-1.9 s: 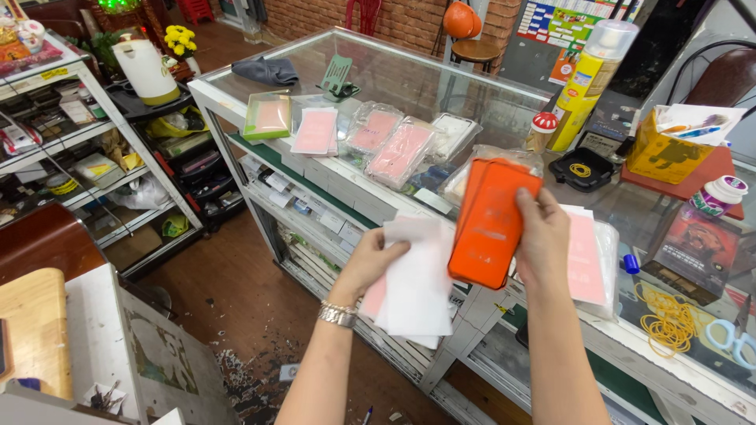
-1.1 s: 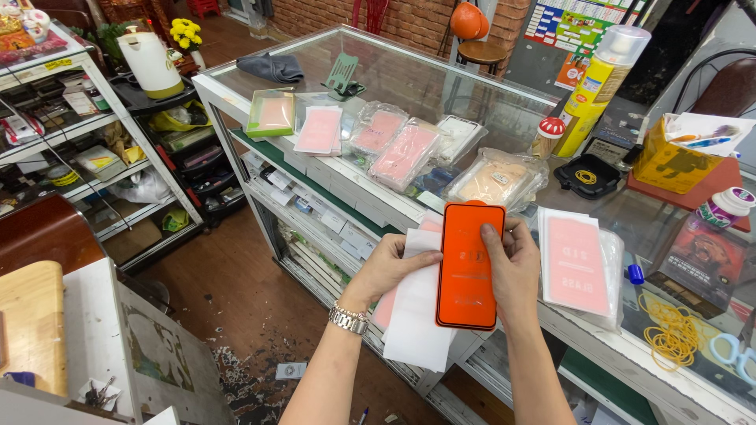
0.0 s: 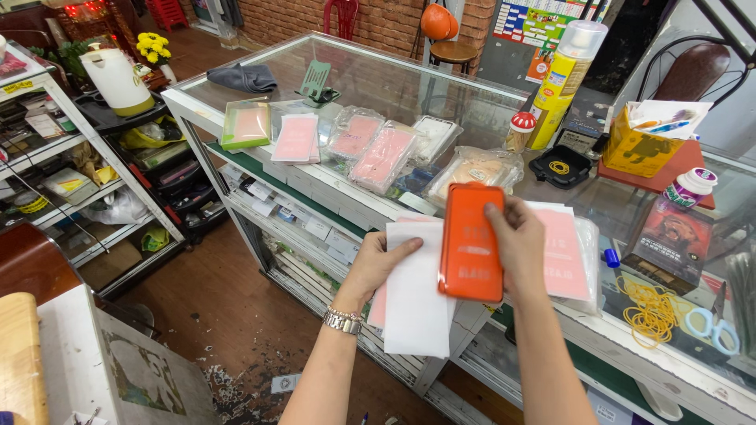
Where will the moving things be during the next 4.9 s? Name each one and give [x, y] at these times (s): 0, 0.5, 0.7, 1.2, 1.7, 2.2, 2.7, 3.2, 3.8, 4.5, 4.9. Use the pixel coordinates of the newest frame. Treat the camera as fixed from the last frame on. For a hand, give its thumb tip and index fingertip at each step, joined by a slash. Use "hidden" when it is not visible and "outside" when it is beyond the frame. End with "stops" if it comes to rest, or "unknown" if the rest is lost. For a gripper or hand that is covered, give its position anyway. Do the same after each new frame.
orange screen protector: [475, 243] [491, 193] [508, 172] [495, 193] [486, 212] [449, 272] [527, 251] [588, 261] stops
orange screen protector: [446, 240] [460, 189] [475, 186] [475, 186] [475, 186] [475, 186] [475, 186] [475, 186] [460, 230] [525, 183] [522, 194]
bunch of white sleeves: [415, 288] [411, 275] [419, 278] [436, 300] [430, 313] [427, 319] [474, 292] [440, 262] [423, 278] [431, 288] [433, 288]
left hand: [418, 244]/[422, 248] [407, 232]/[410, 233] [421, 236]/[423, 240] [452, 263]/[446, 263] [441, 268]/[442, 268] [442, 258]/[443, 265] [464, 253]/[471, 248] [426, 232]/[407, 199] [422, 227]/[413, 204] [438, 261]/[433, 264] [440, 262]/[436, 264]
right hand: [488, 206]/[489, 198] [506, 167]/[521, 161] [536, 149]/[554, 144] [542, 187]/[556, 184] [529, 196]/[543, 191] [477, 232]/[478, 215] [562, 214]/[571, 197] [494, 206]/[511, 193] [466, 243]/[467, 234] [509, 209]/[522, 187] [505, 215]/[514, 196]

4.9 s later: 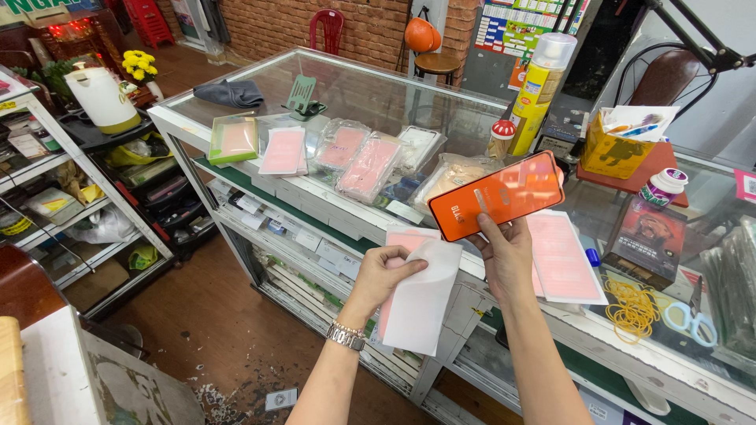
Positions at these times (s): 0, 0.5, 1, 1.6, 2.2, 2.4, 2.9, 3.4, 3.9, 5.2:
orange screen protector: [496, 196] [495, 200] [482, 201] [464, 227] [458, 242] [481, 228] [389, 276] [373, 270] [370, 270] [338, 359]
bunch of white sleeves: [418, 292] [420, 289] [413, 290] [414, 296] [399, 263] [393, 263] [368, 277] [382, 271] [379, 271] [360, 348]
left hand: [423, 265]/[420, 268] [420, 257]/[421, 262] [418, 256]/[419, 263] [419, 258]/[422, 264] [389, 245]/[372, 202] [378, 248]/[334, 202] [365, 239]/[375, 227] [378, 240]/[378, 222] [371, 238]/[365, 223] [323, 343]/[326, 337]
right hand: [483, 217]/[492, 199] [483, 220]/[492, 202] [475, 222]/[482, 205] [478, 211]/[491, 183] [487, 219]/[494, 201] [513, 209]/[511, 195] [408, 242]/[407, 231] [390, 243]/[393, 235] [383, 262]/[386, 250] [368, 338]/[379, 325]

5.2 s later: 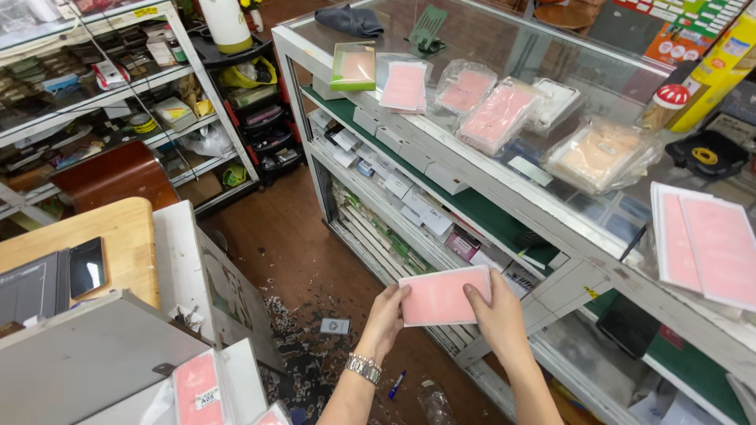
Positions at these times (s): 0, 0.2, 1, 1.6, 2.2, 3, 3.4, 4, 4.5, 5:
orange screen protector: [445, 296] [428, 333] [448, 350] [440, 333] [436, 315] [437, 299] hidden hidden hidden hidden
bunch of white sleeves: [445, 296] [428, 333] [448, 350] [440, 333] [436, 315] [437, 299] hidden hidden hidden hidden
box with white A55/A35 label: [456, 295] [456, 295] [456, 295] [444, 304] [428, 309] [427, 311] [429, 313] [441, 297] stops
left hand: [406, 284]/[405, 281] [399, 307]/[401, 300] [428, 311]/[428, 311] [432, 280]/[437, 282] [428, 291]/[429, 283] [427, 296]/[426, 289] [435, 290]/[435, 284] [455, 274]/[449, 275] [438, 312]/[440, 312] [432, 294]/[428, 277]
right hand: [465, 287]/[475, 278] [452, 327]/[457, 321] [454, 351]/[458, 346] [442, 337]/[448, 324] [440, 318]/[448, 311] [450, 309]/[457, 305] [449, 317]/[452, 308] [443, 321]/[445, 315] [441, 325]/[448, 314] [454, 330]/[469, 315]

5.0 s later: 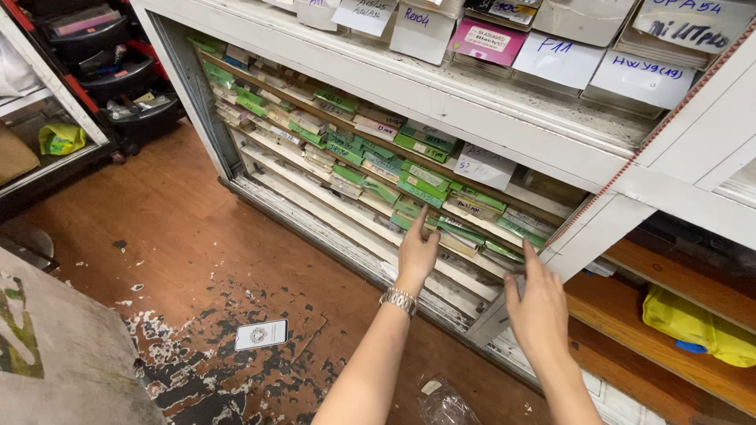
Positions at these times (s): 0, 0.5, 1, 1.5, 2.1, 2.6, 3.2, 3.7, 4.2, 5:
clear plastic bag: [446, 405] [446, 405] [446, 405] [446, 405] [446, 405] [508, 405] hidden hidden hidden hidden
left hand: [438, 230]/[424, 200] [430, 216]/[431, 210] [431, 207]/[433, 208] [436, 265]/[440, 264] [445, 395]/[422, 386] [449, 402]/[438, 387] [507, 247]/[498, 249] unknown
right hand: [507, 279]/[529, 242] [512, 282]/[530, 257] [509, 286]/[530, 259] [507, 291]/[513, 276] [483, 344]/[480, 329] [485, 347]/[482, 332] [658, 372]/[625, 336] unknown

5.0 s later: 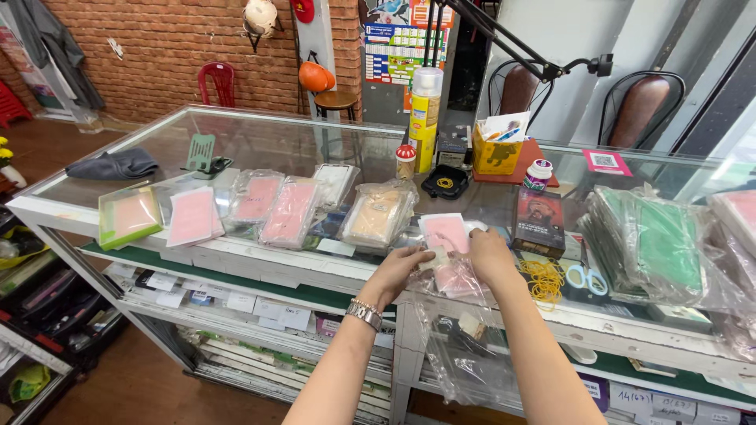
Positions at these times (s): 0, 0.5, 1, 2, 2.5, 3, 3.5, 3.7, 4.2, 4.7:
orange screen protector: [450, 250] [455, 249] [490, 183] [467, 298] [468, 318] [457, 317] [450, 310] [451, 300] [458, 294] [449, 288]
stack of pink sleeved screen protectors: [446, 248] [455, 249] [491, 183] [465, 297] [465, 318] [454, 316] [448, 310] [448, 300] [456, 294] [447, 288]
clear plastic bag: [463, 331] [507, 308] [499, 330] [472, 302] [468, 305] [470, 316] [469, 310] [471, 304] [485, 300] [479, 292]
left hand: [429, 254]/[435, 254] [435, 248]/[436, 251] [427, 260]/[427, 261] [415, 243]/[427, 245] [417, 233]/[421, 217] [402, 264]/[406, 243] [400, 275]/[414, 265] [404, 264]/[411, 252] [415, 277]/[409, 263] [406, 270]/[401, 254]
right hand: [464, 247]/[472, 237] [461, 241]/[466, 226] [496, 200]/[493, 173] [460, 246]/[454, 216] [456, 275]/[446, 247] [462, 288]/[449, 279] [468, 252]/[457, 240] [452, 271]/[443, 264] [463, 255]/[451, 251] [462, 261]/[450, 256]

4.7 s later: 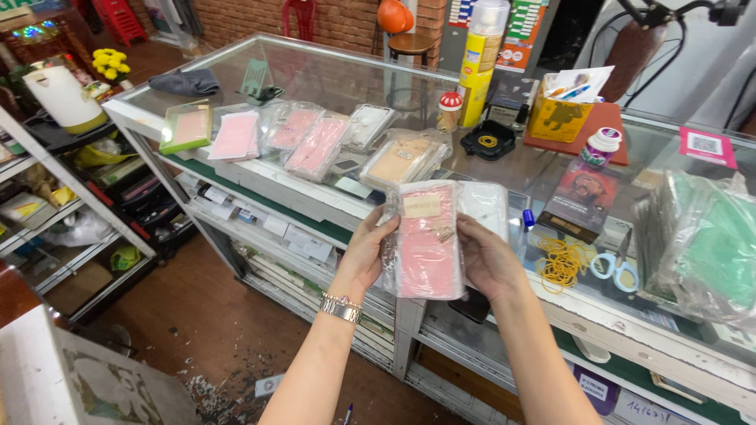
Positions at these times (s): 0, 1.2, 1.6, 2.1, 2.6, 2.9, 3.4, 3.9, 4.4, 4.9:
orange screen protector: [426, 242] [455, 269] [424, 262] [428, 278] [422, 270] [446, 280] [527, 281] [721, 231] [735, 233] [737, 233]
stack of pink sleeved screen protectors: [426, 242] [455, 269] [424, 262] [428, 278] [422, 270] [446, 280] [527, 281] [721, 231] [735, 233] [737, 233]
clear plastic bag: [425, 242] [459, 264] [424, 260] [429, 277] [423, 269] [447, 277] [528, 278] [720, 229] [737, 230] [738, 231]
yellow rubber band: hidden [514, 210] [469, 229] [488, 223] hidden hidden hidden hidden hidden hidden
left hand: [395, 217]/[398, 203] [449, 222]/[456, 220] [435, 224]/[450, 221] [431, 241]/[432, 235] [413, 230]/[414, 224] [437, 235]/[443, 228] [517, 225]/[528, 238] [669, 217]/[663, 188] [654, 227]/[654, 223] [698, 239]/[669, 242]
right hand: [460, 222]/[451, 214] [518, 207]/[518, 207] [505, 224]/[492, 227] [485, 247]/[481, 213] [452, 282]/[451, 280] [485, 270]/[498, 244] [562, 245]/[553, 252] outside [695, 255]/[724, 231] [742, 270]/[750, 253]

